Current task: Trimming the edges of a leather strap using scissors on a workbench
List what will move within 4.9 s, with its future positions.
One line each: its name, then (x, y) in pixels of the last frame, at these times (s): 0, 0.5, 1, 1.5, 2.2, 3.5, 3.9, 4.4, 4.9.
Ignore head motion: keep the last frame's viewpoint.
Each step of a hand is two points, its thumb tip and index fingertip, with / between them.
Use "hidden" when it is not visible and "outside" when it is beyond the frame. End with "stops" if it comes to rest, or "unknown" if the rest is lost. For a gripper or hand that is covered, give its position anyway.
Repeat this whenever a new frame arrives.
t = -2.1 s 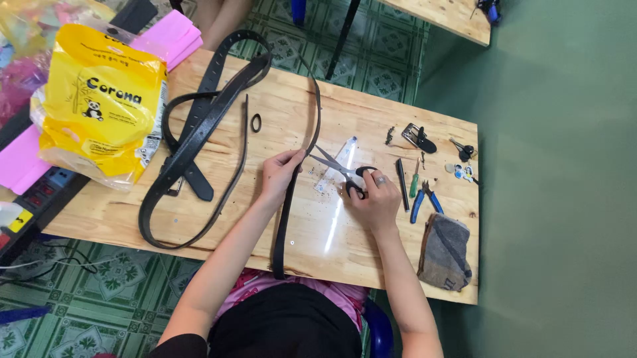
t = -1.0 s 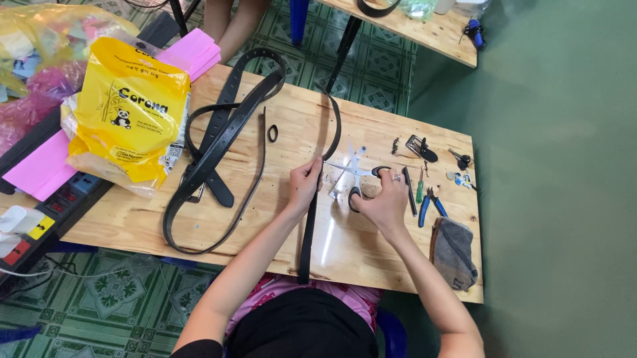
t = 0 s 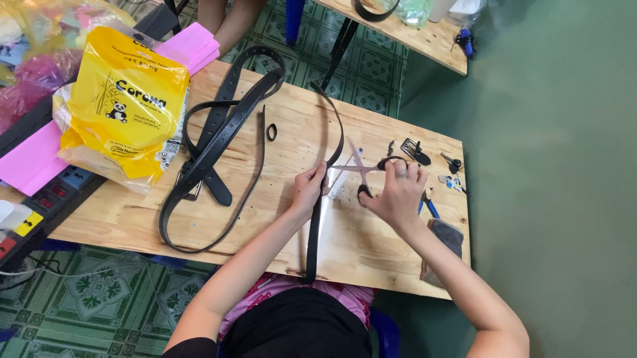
black-handled scissors: (362, 169) (363, 167) (365, 169) (365, 171) (368, 173) (352, 188) (353, 192) (376, 183) (370, 175)
left hand: (326, 162)/(331, 175) (326, 162)/(332, 171) (326, 163)/(331, 175) (332, 167)/(336, 174) (333, 168)/(337, 171) (323, 166)/(326, 172) (330, 174)/(327, 173) (358, 147)/(356, 145) (344, 150)/(336, 150)
right hand: (363, 185)/(386, 167) (362, 181)/(387, 163) (367, 185)/(388, 160) (371, 180)/(387, 161) (373, 183)/(390, 161) (365, 189)/(363, 188) (365, 192)/(359, 187) (382, 179)/(380, 174) (375, 180)/(375, 171)

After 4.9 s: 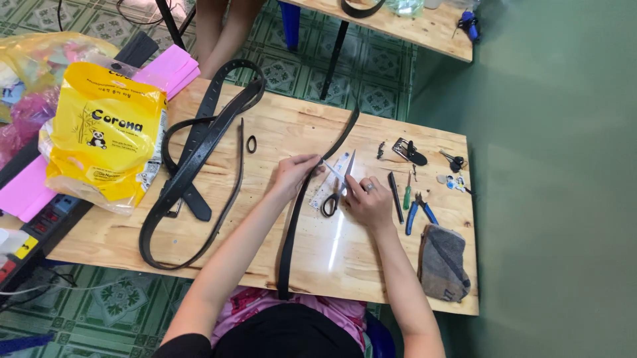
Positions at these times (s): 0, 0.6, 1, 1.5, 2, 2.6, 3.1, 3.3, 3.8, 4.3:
black-handled scissors: (343, 182) (347, 179) (346, 189) (341, 183) (334, 176) (328, 171) (332, 166) (329, 167) (333, 174) (333, 182)
left hand: (320, 157)/(316, 156) (317, 158)/(319, 177) (320, 160)/(319, 181) (313, 156)/(315, 176) (311, 154)/(311, 171) (304, 150)/(304, 169) (306, 150)/(308, 171) (305, 151)/(308, 172) (310, 155)/(310, 178) (311, 157)/(312, 178)
right hand: (349, 187)/(347, 178) (350, 183)/(347, 175) (351, 190)/(348, 183) (351, 186)/(344, 179) (344, 179)/(334, 170) (341, 176)/(332, 172) (349, 177)/(338, 165) (345, 176)/(335, 166) (342, 182)/(338, 175) (337, 185)/(340, 195)

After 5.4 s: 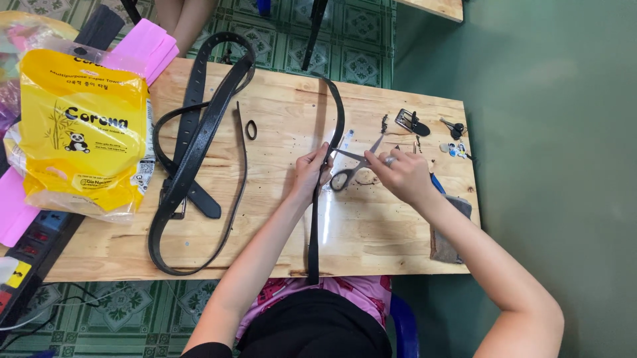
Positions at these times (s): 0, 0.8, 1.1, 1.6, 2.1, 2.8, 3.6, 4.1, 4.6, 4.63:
black-handled scissors: (364, 161) (360, 155) (362, 163) (362, 172) (364, 171) (373, 163) (372, 173) (370, 168) stops
left hand: (328, 140)/(333, 162) (325, 144)/(330, 149) (329, 144)/(335, 147) (333, 145)/(339, 154) (336, 149)/(342, 156) (338, 151)/(345, 152) stops
right hand: (371, 161)/(367, 153) (374, 163)/(365, 156) (369, 165)/(373, 164) (373, 185)/(375, 148) (374, 170)/(368, 166) (383, 166)/(375, 160) (378, 185)/(384, 174) (373, 172)/(377, 174) (379, 181)/(375, 167) (381, 176)/(376, 166)

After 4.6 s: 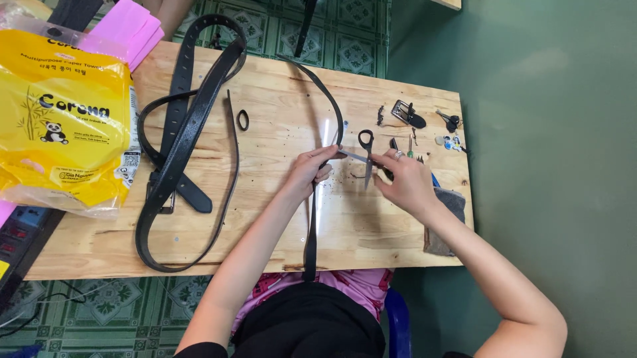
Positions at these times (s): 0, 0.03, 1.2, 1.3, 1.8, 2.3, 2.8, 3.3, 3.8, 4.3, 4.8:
black-handled scissors: (369, 161) (371, 159) (366, 179) (376, 181) (369, 147) (361, 152) stops
left hand: (337, 146)/(340, 145) (338, 146)/(341, 146) (327, 139)/(333, 138) (326, 138)/(334, 137) (321, 134)/(331, 144) (335, 141)/(323, 125) (338, 150)/(332, 131) (334, 147)/(333, 135) (337, 147)/(338, 130) (329, 147)/(321, 125) (331, 147)/(328, 130)
right hand: (376, 176)/(372, 161) (378, 171)/(374, 160) (377, 176)/(385, 196) (386, 176)/(392, 198) (362, 151)/(375, 157) (364, 158)/(375, 157) (371, 158)/(379, 155) (365, 162)/(366, 161) (351, 174)/(353, 172) (345, 169)/(348, 169) (342, 153)/(340, 149)

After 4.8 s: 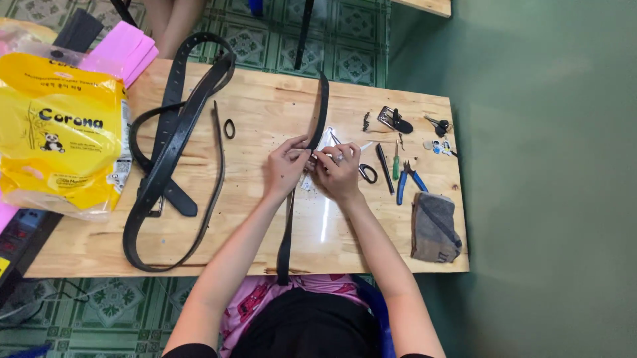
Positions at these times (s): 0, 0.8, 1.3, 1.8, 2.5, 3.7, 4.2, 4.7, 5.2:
black leather strap: (306, 159) (306, 165) (303, 164) (306, 163) (296, 168) (294, 167) (293, 168) (291, 166) (292, 163)
left hand: (309, 151)/(307, 135) (309, 149)/(312, 142) (298, 149)/(299, 131) (304, 147)/(304, 135) (312, 159)/(301, 140) (306, 155)/(300, 141) (306, 156)/(300, 140) (301, 149)/(294, 138) (304, 151)/(293, 138)
right hand: (318, 156)/(316, 153) (317, 155)/(319, 157) (324, 154)/(323, 152) (316, 156)/(318, 154) (315, 158)/(318, 161) (315, 158)/(317, 159) (315, 155)/(318, 157) (373, 146)/(372, 149) (364, 105)/(367, 107)

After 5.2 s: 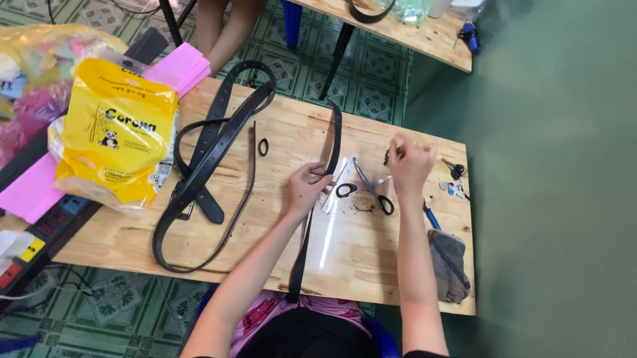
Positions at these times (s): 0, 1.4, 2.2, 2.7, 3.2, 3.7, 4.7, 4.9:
left hand: (333, 178)/(325, 164) (333, 179)/(332, 170) (335, 182)/(333, 173) (337, 185)/(335, 176) (336, 183)/(334, 174) (336, 183)/(336, 172) (335, 183)/(330, 169) (334, 183)/(330, 170)
right hand: (395, 144)/(398, 146) (353, 187)/(351, 183) stops

